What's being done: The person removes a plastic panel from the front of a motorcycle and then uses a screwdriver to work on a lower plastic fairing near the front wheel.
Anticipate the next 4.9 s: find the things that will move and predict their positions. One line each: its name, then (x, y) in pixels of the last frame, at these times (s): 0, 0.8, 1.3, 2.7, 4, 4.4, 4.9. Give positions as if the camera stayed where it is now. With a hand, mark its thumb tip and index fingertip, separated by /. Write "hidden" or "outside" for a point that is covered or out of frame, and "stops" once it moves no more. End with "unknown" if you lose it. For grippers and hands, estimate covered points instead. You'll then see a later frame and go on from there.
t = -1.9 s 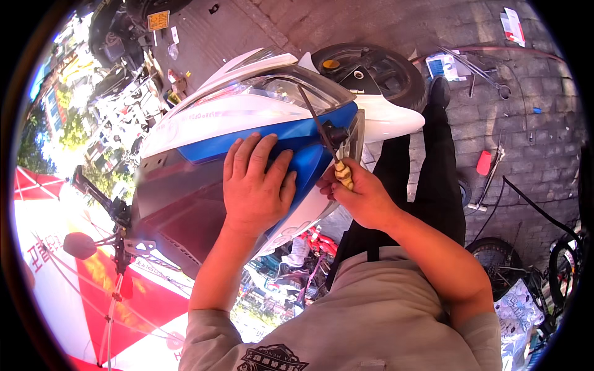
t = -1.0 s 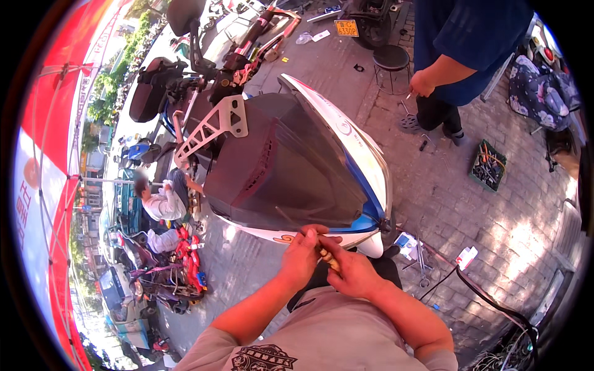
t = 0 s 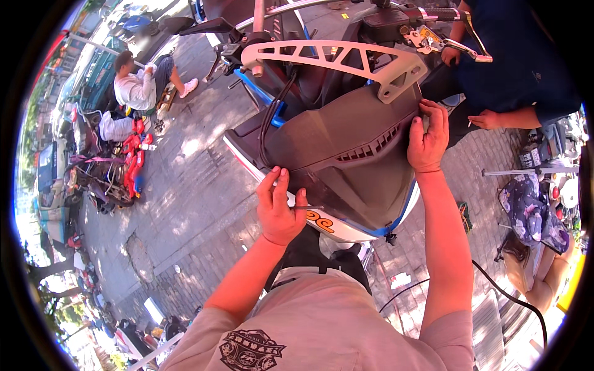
yellow-handled screwdriver: (286, 204) (291, 200) (283, 198) (283, 201) (276, 195) (258, 179) (274, 181)
left hand: (298, 190)/(286, 170) (299, 180)/(293, 173) (300, 181)/(297, 174) (300, 182)/(295, 175) (284, 179)/(278, 172) (270, 164)/(265, 162) (286, 169)/(273, 163)
right hand: (418, 118)/(422, 107) (312, 171)/(311, 108) (313, 157)/(309, 109) (292, 157)/(272, 126) (447, 167)/(456, 152) (493, 252)/(495, 243) (470, 218)/(468, 210)

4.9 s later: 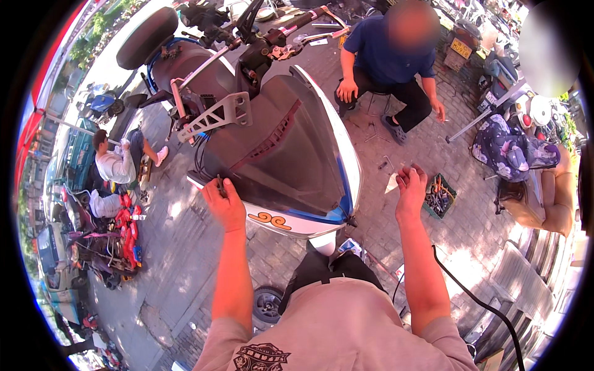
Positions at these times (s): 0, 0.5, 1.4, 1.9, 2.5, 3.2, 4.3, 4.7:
yellow-handled screwdriver: (223, 192) (227, 188) (225, 191) (227, 193) (225, 194) (225, 189) (229, 177) (224, 177)
black plastic front panel with blue trim: (292, 165) (292, 165) (292, 165) (292, 165) (292, 165) (291, 175) (296, 179) (298, 168)
left hand: (227, 180)/(220, 179) (227, 172)/(225, 179) (221, 180)/(222, 180) (220, 180)/(223, 183) (221, 182)/(224, 185) (222, 179)/(223, 180) (232, 166)/(228, 175) (228, 168)/(225, 177)
right hand: (413, 169)/(412, 164) (337, 71)/(343, 61) (307, 102)/(304, 73) (310, 113)/(306, 80) (308, 72)/(301, 33) (299, 135)/(282, 121) (279, 141)/(275, 133) (317, 92)/(314, 86)

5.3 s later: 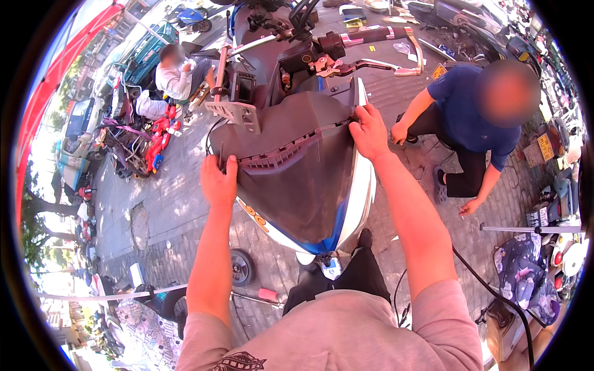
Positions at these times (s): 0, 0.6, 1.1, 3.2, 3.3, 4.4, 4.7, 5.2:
yellow-handled screwdriver: (221, 164) (220, 160) (210, 166) (225, 171) (226, 170) (234, 186) (239, 208) (223, 239)
black plastic front panel with blue trim: (297, 185) (295, 185) (291, 183) (302, 190) (307, 189) (299, 187) (316, 210) (320, 225)
left hand: (233, 157)/(220, 168) (231, 158)/(221, 165) (223, 158)/(217, 163) (228, 164)/(227, 162) (229, 163)/(228, 160) (241, 177)/(229, 166) (240, 197)/(227, 187) (227, 225)/(220, 220)
right hand: (354, 125)/(355, 119) (355, 121)/(357, 115) (353, 118)/(351, 112) (329, 128)/(341, 134) (331, 129)/(343, 135) (316, 138)/(326, 135) (341, 145)/(352, 148) (387, 163)/(387, 138)

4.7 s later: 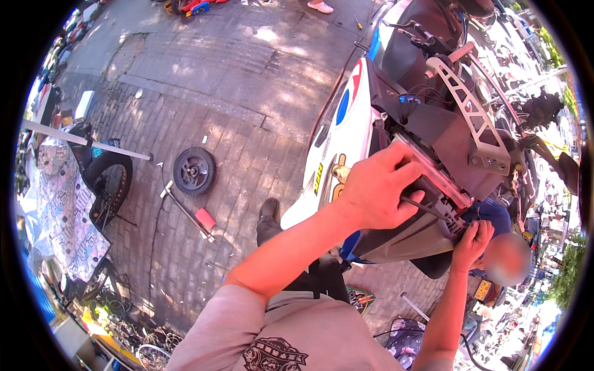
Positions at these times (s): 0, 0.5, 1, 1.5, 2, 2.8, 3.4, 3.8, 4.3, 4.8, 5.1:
yellow-handled screwdriver: (399, 197) (373, 224) (368, 244) (388, 232) (388, 230) (389, 236) (381, 243) (347, 246) (367, 249) (373, 248) (377, 245)
black plastic front panel with blue trim: (408, 232) (416, 254) (403, 266) (418, 262) (418, 266) (409, 269) (417, 268) (419, 274) (417, 273) (412, 270) (413, 268)
left hand: (412, 188)/(411, 167) (394, 214)/(391, 201) (393, 240)/(366, 217) (399, 229)/(373, 208) (397, 228)/(370, 212) (396, 235)/(368, 223) (377, 234)/(371, 213) (332, 244)/(352, 203) (361, 241)/(362, 210) (373, 244)/(362, 219) (379, 241)/(363, 220)
right hand: (473, 217)/(472, 223) (484, 255)/(486, 236) (437, 268)/(430, 260) (438, 269)/(433, 259) (436, 271)/(424, 255) (433, 276)/(424, 257) (436, 271)/(432, 251) stops

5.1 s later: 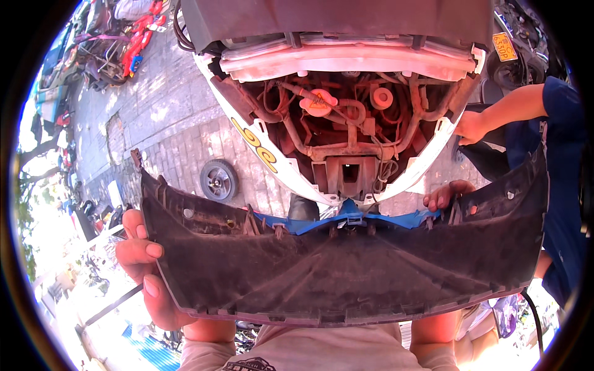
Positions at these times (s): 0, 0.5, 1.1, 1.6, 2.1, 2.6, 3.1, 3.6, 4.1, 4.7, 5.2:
yellow-handled screwdriver: (135, 289) (135, 283) (131, 282) (133, 284) (133, 281) (132, 277) (143, 284) (296, 243) (295, 230) (284, 229) (293, 248)
black plastic front panel with blue trim: (347, 272) (345, 268) (351, 269) (350, 266) (340, 264) (346, 265) (337, 254) (346, 229) (342, 171) (378, 130) (360, 119)
left hand: (144, 282)/(150, 251) (146, 281)/(151, 250) (139, 274)/(143, 241) (139, 279)/(144, 242) (144, 278)/(151, 244) (142, 273)/(145, 229) (153, 265)/(139, 211) (293, 215)/(302, 200) (318, 212)/(318, 201) (292, 215)/(301, 211) (290, 227)/(294, 233)
right hand: (475, 216)/(455, 181) (475, 214)/(455, 179) (474, 210)/(452, 177) (453, 207)/(433, 182) (401, 223)/(392, 211) (397, 220)/(392, 217) (424, 198)/(399, 216) (432, 194)/(408, 195) (432, 180)/(414, 161) (445, 173)/(426, 156) (443, 164)/(432, 152)

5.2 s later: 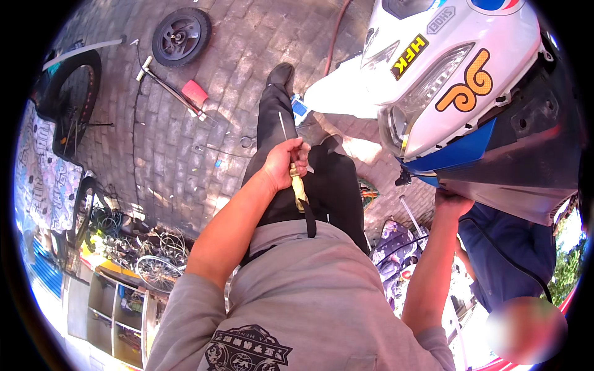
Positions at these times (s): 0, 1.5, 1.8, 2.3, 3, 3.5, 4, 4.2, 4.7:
yellow-handled screwdriver: (292, 167) (229, 234) (277, 192) (333, 146) (343, 119) (339, 119) stops
black plastic front panel with blue trim: (520, 158) (418, 175) stops
left hand: (300, 139)/(305, 149) (229, 244)/(216, 239) (294, 185)/(282, 192) (363, 123)/(363, 112) (376, 138)/(392, 125) (378, 138)/(393, 127) stops
right hand: (475, 182)/(469, 166) (280, 267)/(278, 266) (286, 225)/(294, 198) (325, 157)/(327, 149) (338, 131)/(343, 126) stops

